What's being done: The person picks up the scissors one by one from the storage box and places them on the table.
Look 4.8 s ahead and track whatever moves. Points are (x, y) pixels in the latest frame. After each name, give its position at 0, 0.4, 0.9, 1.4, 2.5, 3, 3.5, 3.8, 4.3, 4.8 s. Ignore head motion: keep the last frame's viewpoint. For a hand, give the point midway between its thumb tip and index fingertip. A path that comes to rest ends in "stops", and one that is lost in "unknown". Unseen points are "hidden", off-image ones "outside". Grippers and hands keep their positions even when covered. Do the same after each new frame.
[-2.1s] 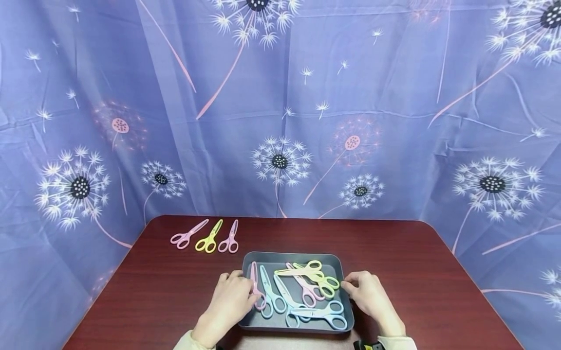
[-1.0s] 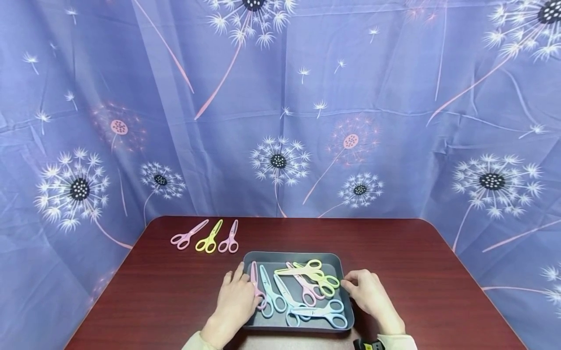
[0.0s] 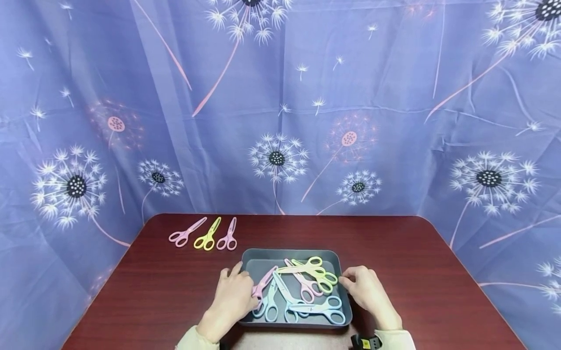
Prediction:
pink scissors: (261, 285) (256, 288) (251, 279) (254, 265) (247, 228) (246, 223) (246, 224) (250, 227) (252, 231) (252, 232)
left hand: (255, 298) (251, 296) (242, 288) (245, 277) (244, 241) (245, 235) (247, 235) (249, 236) (253, 237) (252, 241)

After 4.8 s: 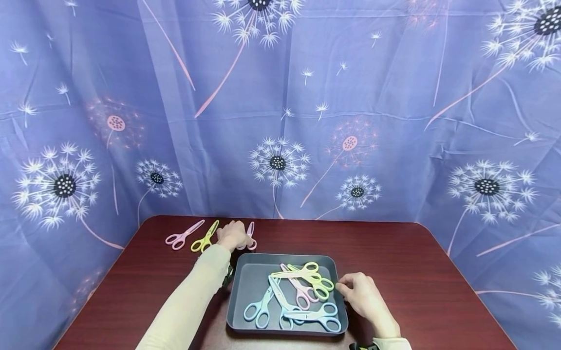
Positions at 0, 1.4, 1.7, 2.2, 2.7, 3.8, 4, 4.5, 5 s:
left hand: (251, 244) (253, 244) (253, 244) (253, 244) (253, 243) (246, 251) (245, 254) (237, 266) (240, 271)

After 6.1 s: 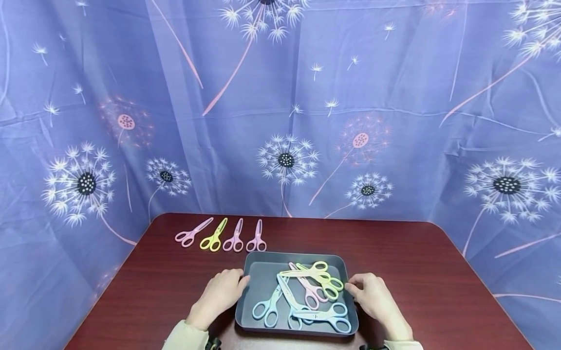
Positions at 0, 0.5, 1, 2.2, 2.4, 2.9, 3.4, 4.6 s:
right hand: (349, 288) (349, 288) (349, 288) (350, 281) (354, 274) (352, 276) (339, 269) (323, 276)

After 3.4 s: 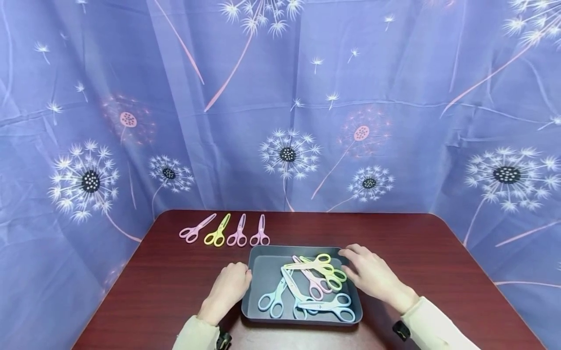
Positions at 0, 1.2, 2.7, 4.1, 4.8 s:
yellow scissors: (309, 265) (310, 266) (316, 269) (296, 221) (291, 220)
right hand: (343, 261) (327, 268) (333, 274) (309, 228) (299, 227)

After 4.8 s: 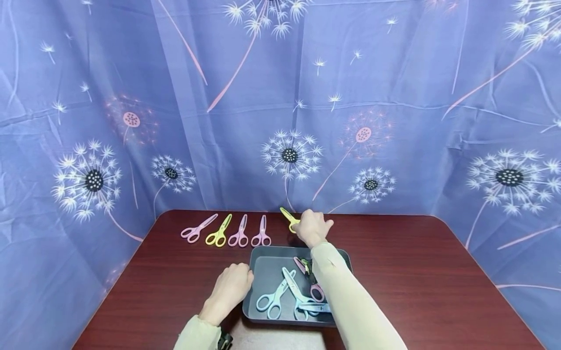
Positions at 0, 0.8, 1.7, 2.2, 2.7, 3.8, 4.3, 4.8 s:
yellow scissors: (293, 221) (284, 230) stops
light green scissors: (306, 263) (306, 263) (306, 263) (306, 263) (306, 263) (306, 263) (306, 263) (327, 271)
right hand: (301, 228) (290, 234) (289, 237) (292, 232) (299, 232) (325, 260) (335, 277) (339, 284)

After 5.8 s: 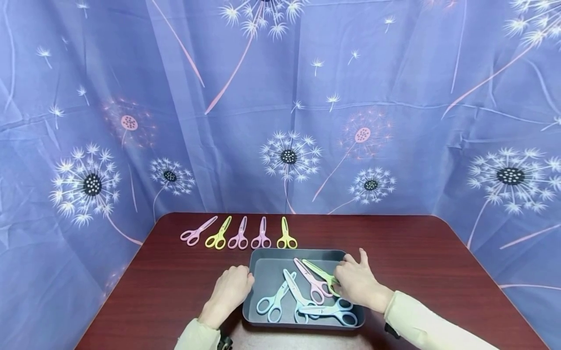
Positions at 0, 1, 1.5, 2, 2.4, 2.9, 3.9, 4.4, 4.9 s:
light green scissors: (326, 276) (322, 269) (315, 246) (311, 231) (312, 229) (312, 231) (308, 233) stops
right hand: (342, 288) (337, 279) (330, 256) (322, 241) (321, 236) (318, 238) (312, 238) stops

